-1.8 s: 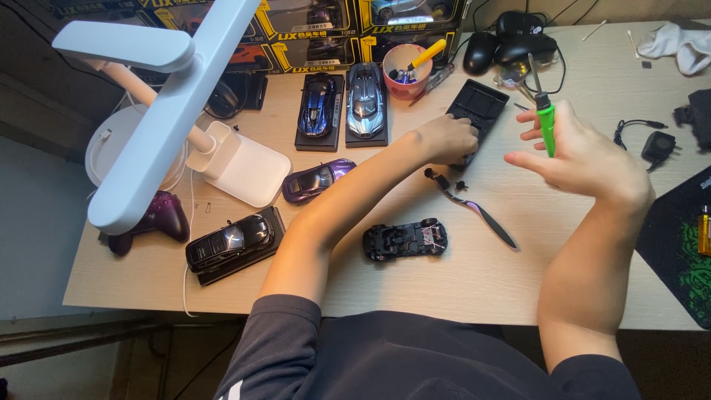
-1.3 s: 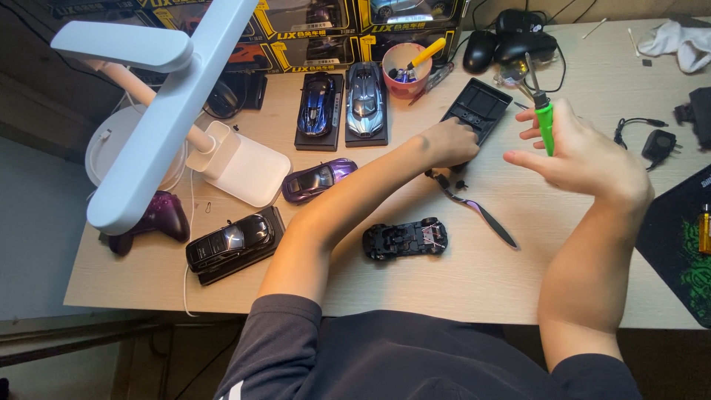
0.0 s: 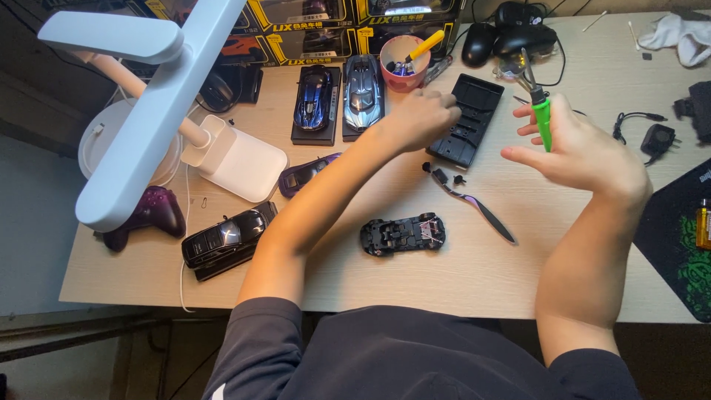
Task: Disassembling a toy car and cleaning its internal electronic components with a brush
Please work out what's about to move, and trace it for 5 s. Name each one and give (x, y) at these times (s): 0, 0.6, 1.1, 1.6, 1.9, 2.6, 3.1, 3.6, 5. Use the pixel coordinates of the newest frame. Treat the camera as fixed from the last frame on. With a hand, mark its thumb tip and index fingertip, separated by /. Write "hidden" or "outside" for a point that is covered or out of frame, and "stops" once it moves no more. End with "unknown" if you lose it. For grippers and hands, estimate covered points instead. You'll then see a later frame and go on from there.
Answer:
green-handled screwdriver: (540, 107) (515, 122) (496, 128) (490, 130) (459, 149) (425, 201) (428, 205) stops
black toy car interior insert: (398, 233) (409, 233) (411, 229) (415, 228) stops
left hand: (449, 124)/(447, 122) (403, 267)/(399, 217) (401, 249)/(399, 210) (410, 249)/(400, 212) (410, 246)/(396, 211) (411, 245)/(399, 213) (411, 249)/(401, 212) (412, 250)/(402, 214) (415, 248)/(410, 207)
right hand: (506, 152)/(529, 123) (493, 162)/(508, 142) (480, 168)/(493, 147) (474, 169)/(494, 150) (449, 189)/(470, 166) (428, 253)/(431, 208) (431, 249)/(433, 213) (431, 250)/(428, 206) (429, 251)/(423, 207)

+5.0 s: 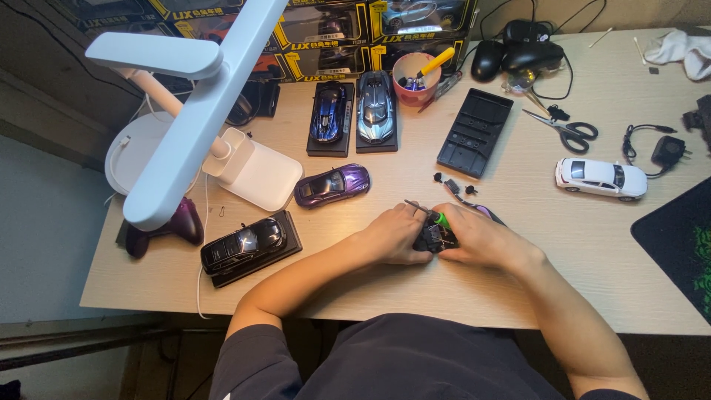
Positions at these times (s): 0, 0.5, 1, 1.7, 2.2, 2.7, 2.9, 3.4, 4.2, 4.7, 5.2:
left hand: (427, 257)/(422, 216) (421, 261)/(416, 220) (413, 257)/(403, 225) (411, 255)/(404, 229) (413, 257)/(418, 225) (415, 261)/(425, 224) (414, 262)/(424, 225) (410, 258)/(422, 225) (417, 261)/(422, 222) (404, 257)/(404, 225) (405, 257)/(398, 229)

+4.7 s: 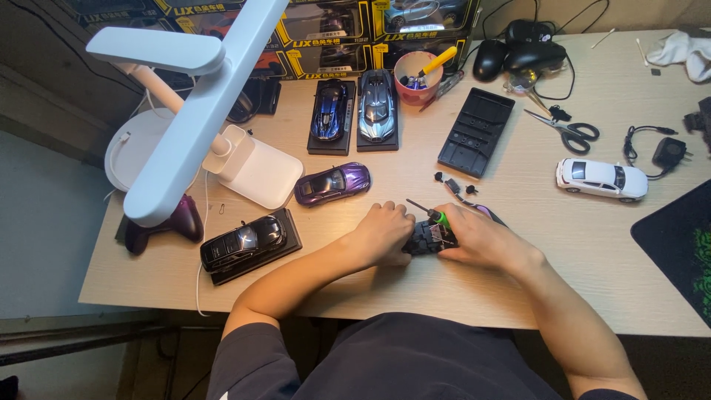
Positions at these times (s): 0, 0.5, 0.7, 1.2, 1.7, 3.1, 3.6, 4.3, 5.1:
left hand: (404, 256)/(404, 224) (405, 255)/(398, 227) (403, 251)/(400, 227) (398, 253)/(399, 228) (406, 259)/(409, 225) (414, 255)/(416, 221) (420, 256)/(416, 223) (422, 254)/(415, 222) (400, 251)/(395, 225)

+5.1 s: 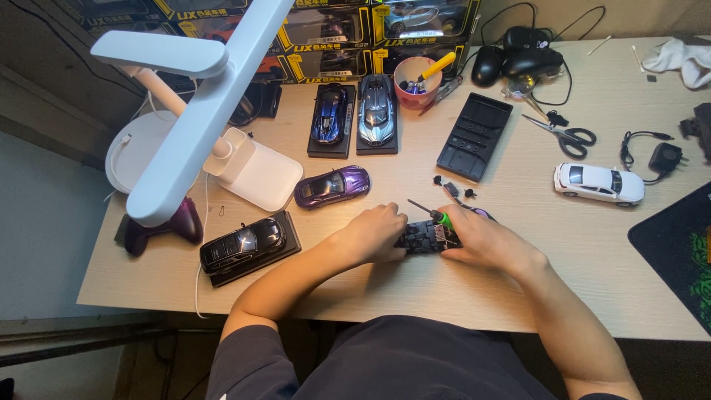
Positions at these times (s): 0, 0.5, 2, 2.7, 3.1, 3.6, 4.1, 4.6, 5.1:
green-handled screwdriver: (443, 218) (442, 219) (442, 218) (439, 220) (438, 219) (432, 218) (401, 228) stops
black toy car chassis: (420, 240) (420, 240) (421, 238) (419, 237) (419, 236) (417, 235) (400, 236) stops
left hand: (399, 253)/(393, 228) (397, 255)/(397, 226) (393, 243)/(398, 230) (390, 243)/(399, 227) (395, 245)/(399, 229) (409, 252)/(406, 214) stops
right hand: (445, 259)/(441, 218) (444, 259)/(441, 217) (445, 256)/(439, 214) (442, 256)/(436, 215) (439, 255)/(435, 214) (429, 248)/(429, 218) (426, 242)/(414, 226) stops

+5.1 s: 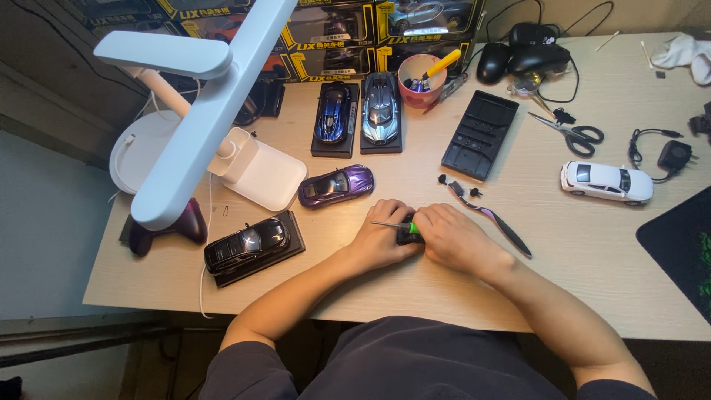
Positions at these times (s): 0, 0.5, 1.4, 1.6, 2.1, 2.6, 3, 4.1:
left hand: (416, 248)/(413, 215) (417, 250)/(414, 217) (422, 251)/(418, 213) (425, 252)/(418, 215) (420, 250)/(413, 215) (420, 246)/(413, 213) (420, 246)/(409, 212) (408, 254)/(391, 223)

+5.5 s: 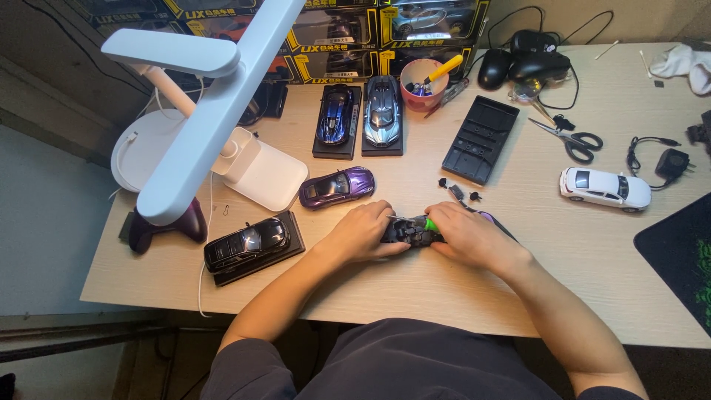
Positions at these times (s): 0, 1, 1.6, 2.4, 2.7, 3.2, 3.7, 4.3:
green-handled screwdriver: (427, 223) (417, 230) (414, 230) (448, 201) (424, 184) (415, 173) (444, 166) (469, 163)
black toy car chassis: (413, 236) (408, 234) (408, 235) (419, 230) (419, 230) (421, 228) (424, 220) (424, 218)
black toy car interior insert: (410, 230) (405, 226) (403, 227) (429, 200) (414, 194) (411, 187) (419, 170) (420, 163)
left hand: (402, 247)/(390, 220) (408, 245)/(397, 216) (410, 254)/(404, 216) (398, 256)/(397, 215) (411, 258)/(401, 219) (413, 256)/(402, 220) (419, 254)/(406, 209) (418, 251)/(404, 207)
right hand: (435, 247)/(431, 222) (421, 248)/(424, 229) (413, 242)/(418, 230) (438, 215)/(450, 205) (424, 204)/(432, 190) (423, 194)/(424, 180) (438, 186)/(452, 175) (456, 183)/(459, 164)

